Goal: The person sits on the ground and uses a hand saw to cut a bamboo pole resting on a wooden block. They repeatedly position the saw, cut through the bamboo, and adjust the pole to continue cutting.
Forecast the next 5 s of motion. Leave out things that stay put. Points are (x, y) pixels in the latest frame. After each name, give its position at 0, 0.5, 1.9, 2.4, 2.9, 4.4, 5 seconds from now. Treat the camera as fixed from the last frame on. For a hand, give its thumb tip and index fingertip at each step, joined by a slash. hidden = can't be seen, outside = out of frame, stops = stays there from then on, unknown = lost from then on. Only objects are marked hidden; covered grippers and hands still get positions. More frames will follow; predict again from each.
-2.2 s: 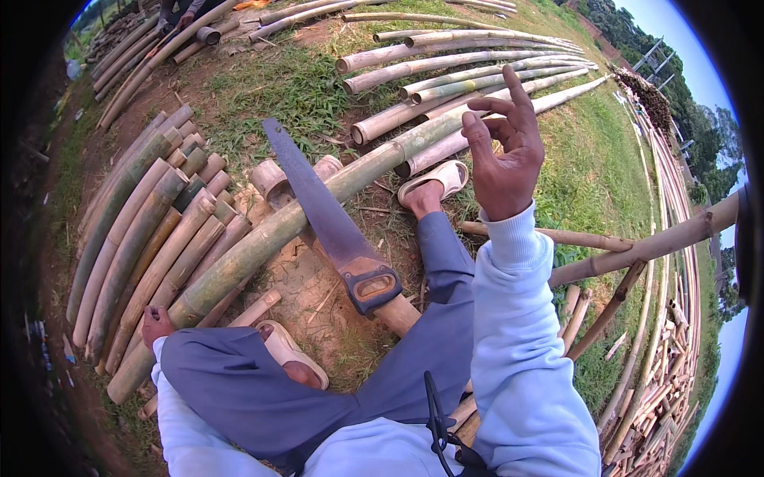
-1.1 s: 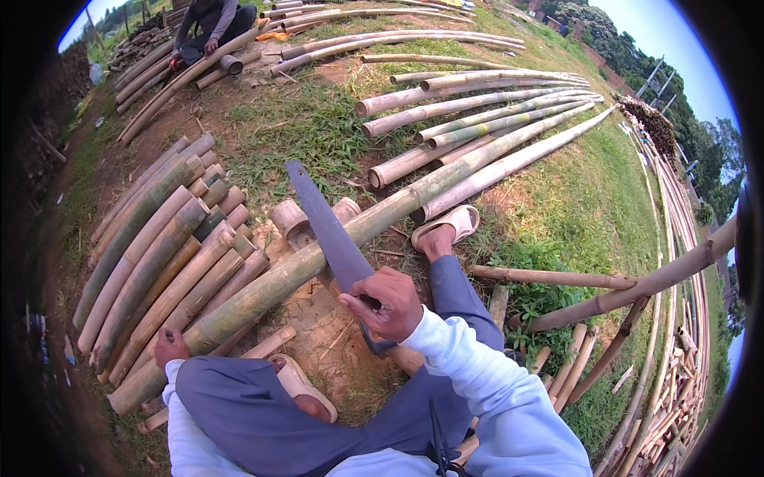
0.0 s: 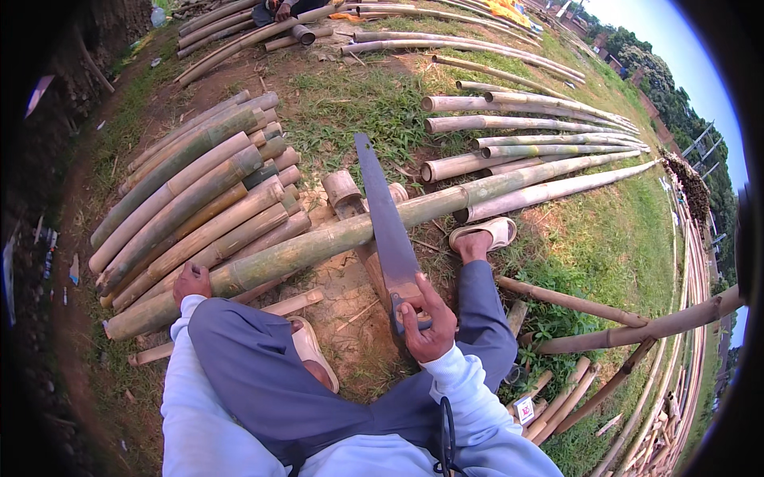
right hand: (409, 305)/(419, 275) (401, 328)/(404, 311) (400, 327)/(402, 309) (400, 327)/(402, 309) (399, 327)/(401, 309) (364, 289)/(361, 259) (455, 220)/(462, 222)

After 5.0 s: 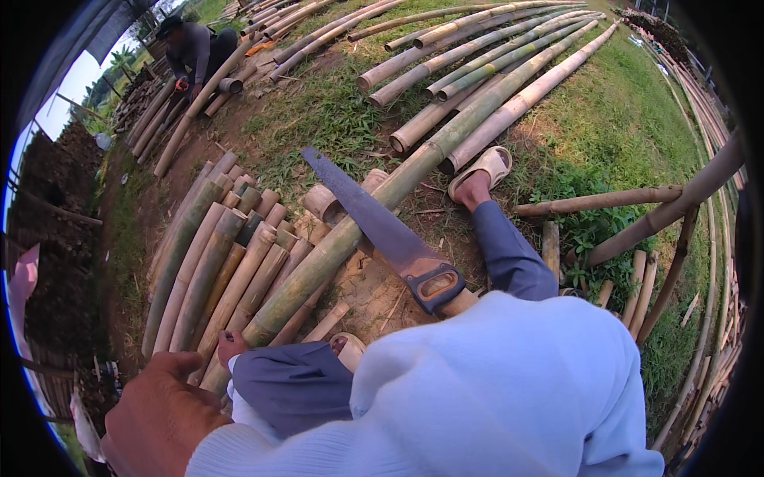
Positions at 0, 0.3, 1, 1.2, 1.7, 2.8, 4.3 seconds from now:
right hand: (405, 187)/(414, 185) (430, 185)/(437, 184) (284, 312)/(286, 293) (291, 361)/(285, 341) (441, 311)/(445, 307) (442, 323)/(442, 315) (480, 196)/(532, 148)

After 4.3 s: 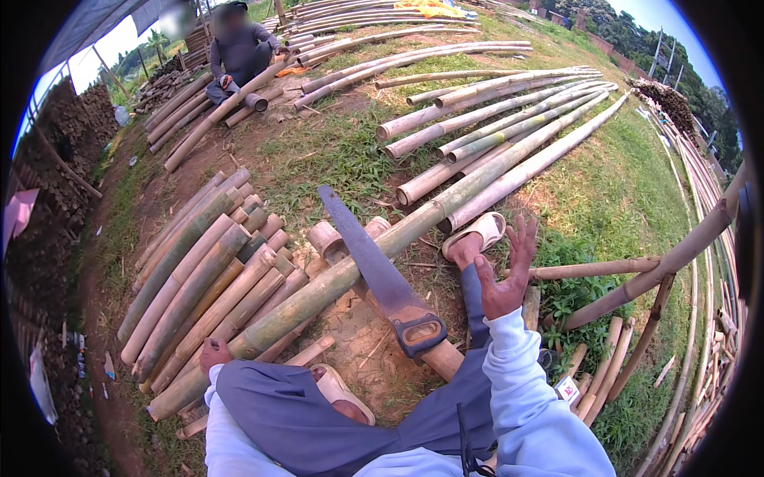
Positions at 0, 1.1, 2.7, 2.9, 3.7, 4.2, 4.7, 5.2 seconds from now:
right hand: (479, 257)/(530, 220) (474, 316)/(497, 287) (499, 222)/(550, 206) (468, 271)/(505, 227) (522, 211)/(597, 172) (433, 357)/(435, 335) (428, 361)/(429, 344) (424, 367)/(426, 352)

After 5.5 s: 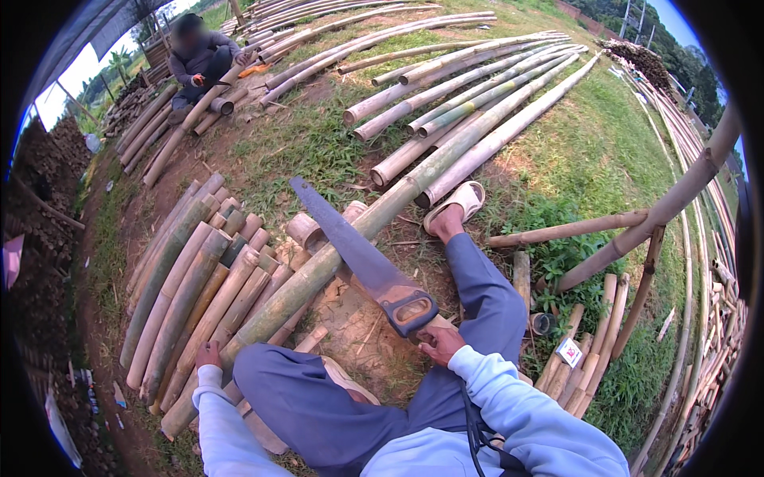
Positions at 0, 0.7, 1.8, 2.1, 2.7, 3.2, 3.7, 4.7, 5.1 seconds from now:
left hand: (215, 340)/(213, 346) (242, 342)/(259, 338) (285, 325)/(262, 298) (290, 331)/(266, 304) (281, 323)/(262, 301) (279, 320)/(264, 300) (278, 319)/(262, 300) (285, 322)/(266, 303) (267, 303)/(251, 293)
right hand: (421, 347)/(422, 334) (423, 348)/(424, 337) (402, 342)/(402, 325) (407, 345)/(405, 323) (405, 330)/(402, 320) (400, 327)/(402, 319) (399, 331)/(397, 319) (401, 333)/(402, 322) (403, 335)/(401, 324)

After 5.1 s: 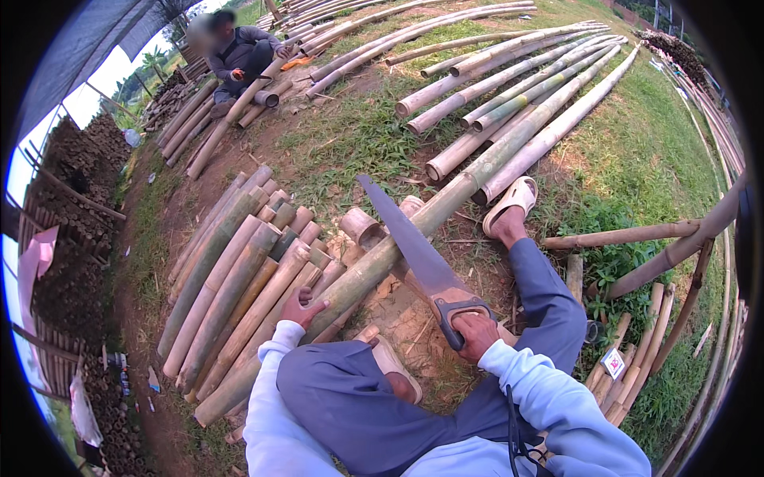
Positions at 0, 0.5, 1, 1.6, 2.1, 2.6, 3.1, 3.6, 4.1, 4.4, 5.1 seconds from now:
hand saw with dark handle: (424, 260) (396, 215) (428, 260) (428, 256) (431, 257) (432, 262) (429, 280) (389, 314) (400, 318) (391, 309) (408, 321)
left hand: (315, 300)/(298, 288) (480, 312)/(510, 211) (356, 360)/(353, 330) (356, 375)/(375, 370) (346, 313)/(317, 292) (348, 323)/(319, 294) (340, 327)/(312, 300) (335, 327)/(311, 306) (336, 326)/(313, 304) (334, 321)/(312, 303) (334, 333)/(311, 309)
right hand: (455, 338)/(455, 327) (462, 336)/(458, 322) (461, 343)/(452, 325) (458, 343)/(451, 326) (457, 343)/(449, 324) (457, 348)/(454, 333) (454, 345)/(463, 338) (431, 367)/(440, 361) (440, 376)/(447, 367) (430, 361)/(434, 351) (438, 382)/(442, 369)

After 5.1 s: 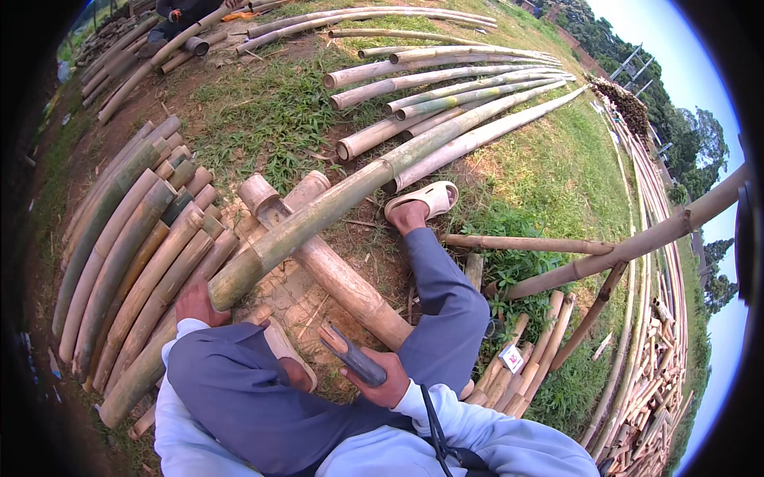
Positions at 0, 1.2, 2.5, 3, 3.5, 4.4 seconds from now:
hand saw with dark handle: (308, 305) (284, 300) (282, 288) (293, 298) (304, 311) (307, 311)
left hand: (224, 313)/(201, 284) (222, 304)/(199, 277) (217, 295)/(197, 270) (220, 305)/(200, 281) (233, 313)/(211, 288) (234, 319)/(211, 292)
right hand: (342, 372)/(344, 359) (325, 362)/(326, 345) (313, 356)/(314, 339) (326, 367)/(327, 350) (339, 377)/(340, 359) (347, 382)/(349, 365)

